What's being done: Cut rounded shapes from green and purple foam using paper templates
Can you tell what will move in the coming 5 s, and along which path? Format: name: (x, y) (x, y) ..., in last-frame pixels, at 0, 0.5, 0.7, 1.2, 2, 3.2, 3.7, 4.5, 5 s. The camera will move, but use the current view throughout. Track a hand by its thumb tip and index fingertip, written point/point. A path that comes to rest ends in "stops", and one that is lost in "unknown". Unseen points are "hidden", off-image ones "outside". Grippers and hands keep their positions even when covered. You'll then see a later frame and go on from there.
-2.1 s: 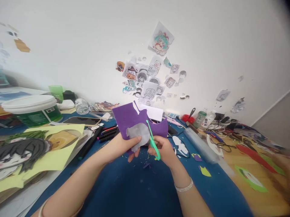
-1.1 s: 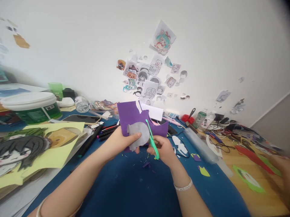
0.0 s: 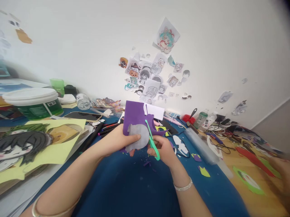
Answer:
purple foam sheet: (140, 119) (139, 121) (138, 121) (137, 123) (139, 126) (143, 120) (142, 119) (139, 120) (138, 120)
rounded gray paper template: (138, 136) (138, 138) (137, 139) (135, 141) (136, 146) (143, 133) (137, 131) (134, 132) (134, 131)
left hand: (143, 137)/(141, 136) (142, 138)/(140, 138) (141, 138)/(141, 138) (140, 141)/(139, 141) (140, 146)/(141, 144) (132, 163)/(140, 149) (147, 133)/(145, 139) (145, 132)/(140, 136) (145, 131)/(139, 143)
right hand: (147, 152)/(145, 145) (146, 153)/(144, 145) (146, 153)/(144, 146) (143, 155)/(142, 146) (147, 158)/(145, 150) (144, 146)/(145, 141) (143, 147)/(144, 143) (139, 150)/(141, 146) (140, 151)/(141, 145)

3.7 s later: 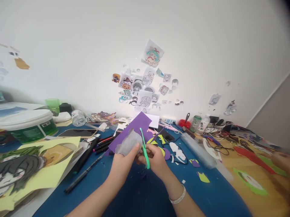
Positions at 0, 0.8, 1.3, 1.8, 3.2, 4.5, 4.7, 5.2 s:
purple foam sheet: (135, 131) (132, 133) (131, 132) (132, 133) (140, 135) (145, 138) stops
left hand: (140, 144)/(138, 150) (138, 143)/(134, 148) (138, 143)/(133, 155) (137, 142)/(133, 152) (139, 142)/(136, 146) (140, 142)/(136, 144) stops

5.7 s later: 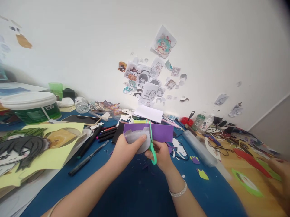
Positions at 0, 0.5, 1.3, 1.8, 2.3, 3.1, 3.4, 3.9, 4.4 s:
purple foam sheet: (153, 132) (154, 132) (153, 130) (152, 130) (155, 131) (156, 131) (155, 135) (154, 142) (155, 138)
rounded gray paper template: (139, 139) (139, 140) (139, 140) (139, 151) (143, 153) (145, 154) (140, 157) (135, 160) (138, 157)
left hand: (147, 135)/(142, 132) (147, 135)/(143, 132) (140, 134)/(138, 128) (144, 134)/(141, 142) (146, 135)/(143, 144) (146, 135)/(144, 144) (145, 138)/(142, 147) (143, 141)/(142, 149) (144, 138)/(142, 145)
right hand: (144, 154)/(140, 145) (145, 153)/(141, 145) (148, 155)/(143, 146) (149, 159)/(141, 151) (144, 159)/(139, 147) (142, 152)/(139, 144) (143, 160)/(140, 145) (141, 162)/(140, 146) (141, 156)/(139, 143)

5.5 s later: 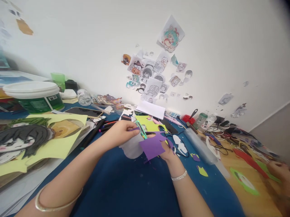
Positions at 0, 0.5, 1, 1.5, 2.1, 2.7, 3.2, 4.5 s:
green scissors: hidden hidden (151, 148) (155, 128) (154, 126) (145, 137) stops
purple foam sheet: hidden hidden (141, 136) (133, 159) stops
rounded gray paper template: (134, 146) (130, 163) (120, 152) (123, 148) (141, 133) (133, 125) stops
left hand: (140, 131)/(133, 136) (141, 148)/(140, 156) (133, 140)/(128, 145) (134, 133)/(131, 134) (151, 130)/(149, 135) (145, 125)/(138, 131) stops

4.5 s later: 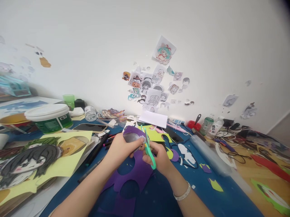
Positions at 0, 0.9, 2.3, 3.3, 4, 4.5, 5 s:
rounded gray paper template: (133, 139) (132, 138) (127, 137) (129, 134) (131, 132) (134, 133) (131, 139)
left hand: (144, 139)/(137, 145) (143, 140)/(136, 148) (141, 139)/(138, 143) (143, 138)/(138, 139) (144, 144)/(136, 146) (146, 139)/(142, 143) (144, 140)/(141, 144)
right hand: (141, 158)/(142, 152) (141, 159)/(141, 152) (137, 160)/(139, 153) (140, 162)/(140, 152) (139, 167)/(141, 156) (141, 160)/(141, 151) (140, 160)/(141, 152)

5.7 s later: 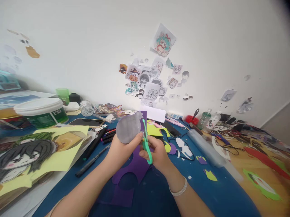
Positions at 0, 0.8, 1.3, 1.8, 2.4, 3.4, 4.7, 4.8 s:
rounded gray paper template: (129, 128) (135, 122) (139, 121) (143, 120) (146, 125) (141, 122) (136, 125) (136, 125)
left hand: (141, 132)/(137, 136) (145, 134)/(145, 136) (144, 133)/(141, 138) (142, 131)/(138, 140) (140, 135)/(133, 145) (145, 135)/(144, 142) (145, 134)/(143, 140) (145, 133)/(144, 140)

